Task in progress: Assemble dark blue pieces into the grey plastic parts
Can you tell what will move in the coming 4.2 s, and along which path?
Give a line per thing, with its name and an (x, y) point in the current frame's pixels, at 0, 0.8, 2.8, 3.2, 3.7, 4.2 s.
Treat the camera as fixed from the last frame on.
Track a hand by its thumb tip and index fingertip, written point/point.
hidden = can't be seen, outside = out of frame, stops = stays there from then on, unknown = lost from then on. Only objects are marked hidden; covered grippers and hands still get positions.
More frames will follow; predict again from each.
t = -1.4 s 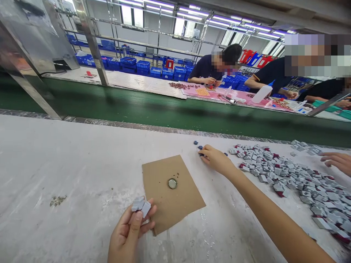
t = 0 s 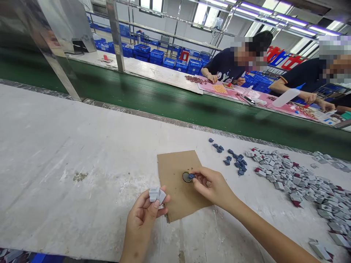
grey plastic part: (157, 196) (171, 209) hidden hidden hidden hidden
dark blue piece: (190, 176) (186, 197) hidden hidden hidden hidden
grey plastic part: hidden hidden (266, 177) (213, 198) (203, 198) (197, 200)
left hand: (159, 196)/(159, 190) (177, 212)/(171, 200) (203, 201)/(194, 188) (219, 199)/(214, 193) (194, 194)/(190, 179) (207, 203)/(204, 195)
right hand: (195, 179)/(188, 176) (187, 199)/(181, 200) (260, 181)/(258, 171) (220, 210)/(225, 203) (202, 210)/(201, 192) (222, 193)/(208, 196)

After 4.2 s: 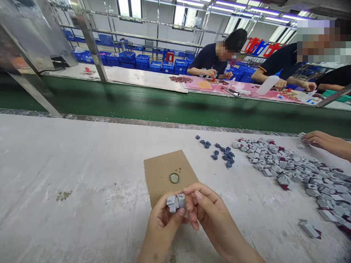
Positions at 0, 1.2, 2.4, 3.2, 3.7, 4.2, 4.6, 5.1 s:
grey plastic part: (176, 202) (151, 203) (154, 218) (144, 217) hidden hidden hidden hidden
dark blue piece: (197, 137) (181, 157) (155, 203) (152, 206) hidden hidden hidden hidden
grey plastic part: hidden hidden hidden hidden (278, 173) (248, 189) (189, 204) (145, 205)
left hand: (186, 204)/(185, 196) (159, 202)/(155, 204) (162, 219)/(158, 212) (150, 218)/(144, 217) unknown
right hand: (196, 192)/(185, 197) (184, 157)/(178, 157) (165, 202)/(153, 203) (195, 171)/(186, 156) (266, 171)/(275, 166) (252, 194)/(252, 180) (211, 176)/(209, 161) (201, 144)/(202, 141)

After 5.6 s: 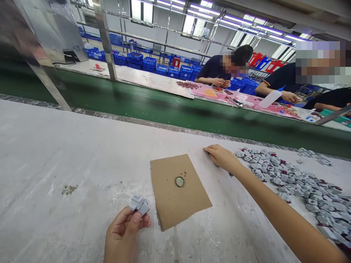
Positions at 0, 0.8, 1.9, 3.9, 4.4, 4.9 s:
grey plastic part: (139, 205) (141, 206) (151, 222) hidden hidden hidden
dark blue piece: (200, 157) (182, 179) (164, 207) hidden hidden hidden
grey plastic part: hidden hidden hidden (214, 194) (183, 204) (162, 200)
left hand: (143, 210)/(142, 206) (143, 212)/(143, 207) (161, 224)/(154, 218) (199, 218)/(210, 208) (185, 209)/(185, 198) (169, 207)/(164, 202)
right hand: (212, 153)/(203, 152) (190, 180)/(177, 177) (168, 211)/(164, 208) (213, 191)/(210, 189) (218, 193)/(206, 173) (221, 160)/(220, 156)

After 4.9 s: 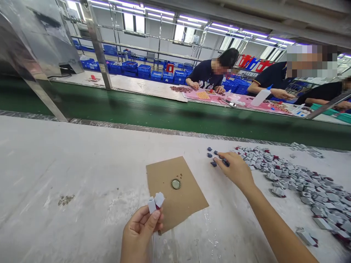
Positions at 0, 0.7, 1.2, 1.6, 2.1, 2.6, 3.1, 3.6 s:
grey plastic part: (156, 202) (158, 205) (158, 205) (154, 212) (153, 218) (155, 211) (151, 214) (156, 226)
dark blue piece: (213, 164) (208, 163) (174, 185) (170, 197) (165, 198) (175, 197) (174, 209) (167, 213)
left hand: (162, 209)/(159, 204) (163, 210)/(163, 209) (162, 210)/(161, 210) (159, 216)/(158, 215) (160, 217)/(156, 214) (155, 213)/(153, 201) (158, 218)/(152, 211) (164, 226)/(157, 218)
right hand: (215, 161)/(214, 156) (209, 167)/(203, 163) (181, 183)/(171, 181) (175, 197)/(167, 193) (172, 198)/(160, 192) (181, 199)/(171, 190) (180, 213)/(174, 204) (176, 218)/(165, 207)

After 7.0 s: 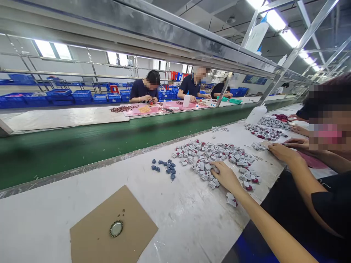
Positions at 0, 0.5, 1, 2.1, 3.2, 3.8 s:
grey plastic part: (215, 169) (202, 180) outside outside outside outside
dark blue piece: (173, 176) (173, 176) (173, 179) (116, 225) outside outside
right hand: (210, 169)/(210, 164) (193, 183)/(196, 179) (169, 181)/(171, 176) (111, 229)/(101, 228) outside outside

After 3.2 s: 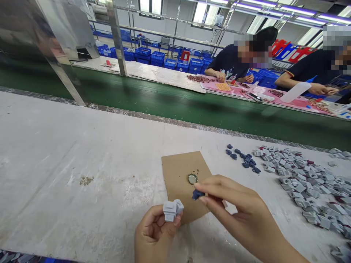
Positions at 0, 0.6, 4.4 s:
grey plastic part: (173, 210) (178, 219) hidden
dark blue piece: (198, 194) (185, 207) hidden
left hand: (183, 214)/(174, 210) (188, 222)/(177, 212) unknown
right hand: (205, 195)/(192, 186) (196, 210)/(179, 198) (230, 152)/(225, 152)

